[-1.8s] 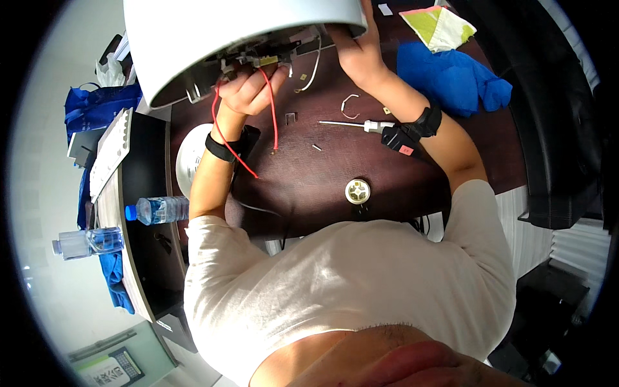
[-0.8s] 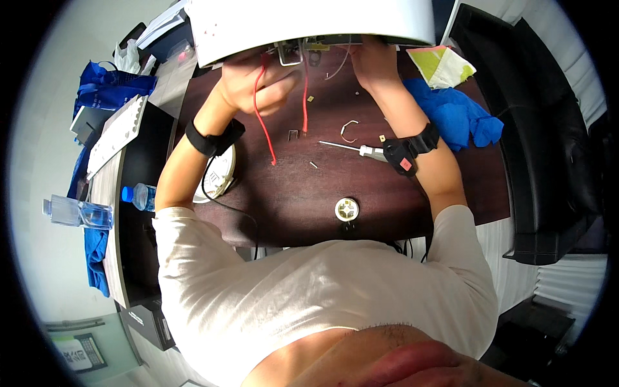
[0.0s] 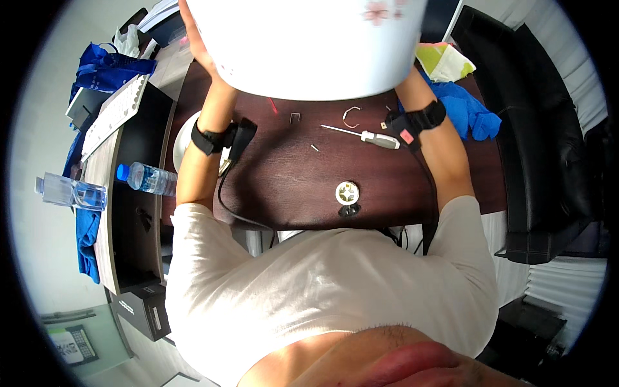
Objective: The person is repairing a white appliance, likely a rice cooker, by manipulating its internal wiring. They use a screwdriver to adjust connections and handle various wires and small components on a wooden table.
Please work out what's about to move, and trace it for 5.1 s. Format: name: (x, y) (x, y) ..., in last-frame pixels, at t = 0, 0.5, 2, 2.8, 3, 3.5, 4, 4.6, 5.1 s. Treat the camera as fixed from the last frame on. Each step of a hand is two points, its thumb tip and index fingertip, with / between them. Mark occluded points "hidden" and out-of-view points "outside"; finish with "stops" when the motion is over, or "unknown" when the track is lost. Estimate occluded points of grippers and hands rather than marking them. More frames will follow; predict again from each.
white rice cooker body: (308, 46) (304, 45) (278, 68) stops
left hand: (214, 18)/(216, 3) (212, 29)/(214, 18) (229, 66)/(236, 75) (191, 139)/(191, 138) (193, 150)/(192, 146) (188, 150)/(179, 142) (187, 156)/(184, 144) (181, 154)/(182, 152) (182, 153)/(182, 155)
right hand: (356, 13)/outside (357, 4)/outside (316, 59)/(328, 81) (394, 67)/(396, 98) (436, 97)/(430, 122) (474, 172)/(457, 185) (475, 188)/(457, 192) (474, 190)/(455, 194) (475, 193)/(455, 195)

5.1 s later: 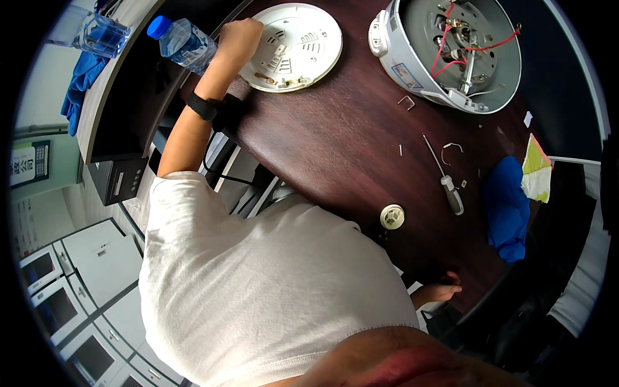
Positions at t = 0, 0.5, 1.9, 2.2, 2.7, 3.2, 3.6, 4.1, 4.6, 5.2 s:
thin white wire with metal terminal: (481, 94) (481, 94) (481, 86) (478, 81) (480, 79) (482, 79) (483, 77) (483, 79) (484, 81) (490, 82)
left hand: (251, 33)/(250, 34) (384, 102)/(392, 94) (465, 79)/(468, 65) (469, 82)/(473, 73) (468, 83)/(476, 74) (464, 82)/(475, 69) (463, 83)/(473, 70) (464, 87)/(474, 73) (473, 93)/(477, 77) (478, 89)/(477, 76)
right hand: (461, 290)/(447, 272) (474, 250)/(467, 247) (480, 85)/(474, 84) (478, 81)/(473, 80) (478, 80)/(462, 82) (487, 80)/(468, 81) (481, 81)/(483, 85) (479, 83)/(480, 87) (490, 85)/(469, 86) (489, 84)/(468, 94)

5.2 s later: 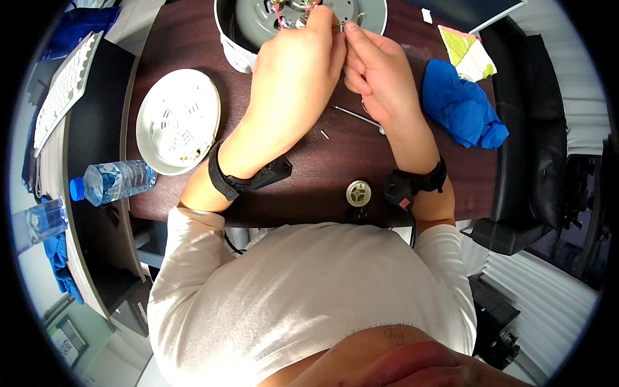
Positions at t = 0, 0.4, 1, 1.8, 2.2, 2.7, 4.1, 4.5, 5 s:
left hand: (342, 38)/(333, 27) (344, 37)/(335, 25) (345, 38)/(337, 27) (350, 39)/(340, 29) (345, 37)/(335, 27) (336, 30)/(331, 28) (331, 22)/(328, 16) (331, 26)/(328, 24) (330, 30)/(327, 25)
right hand: (352, 24)/(339, 49) (355, 31)/(344, 52) (351, 27)/(343, 48) (356, 27)/(345, 47) (356, 25)/(346, 51) (345, 30)/(332, 50) (338, 27)/(349, 29) (339, 28)/(350, 26) (338, 28)/(346, 31)

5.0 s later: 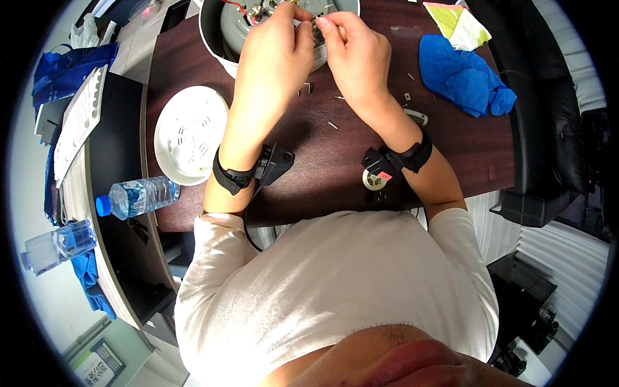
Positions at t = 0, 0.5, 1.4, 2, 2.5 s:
left hand: (311, 25)/(307, 22) (311, 26)/(308, 22) (313, 27)/(309, 21) (323, 35)/(311, 20) (326, 30)/(311, 20)

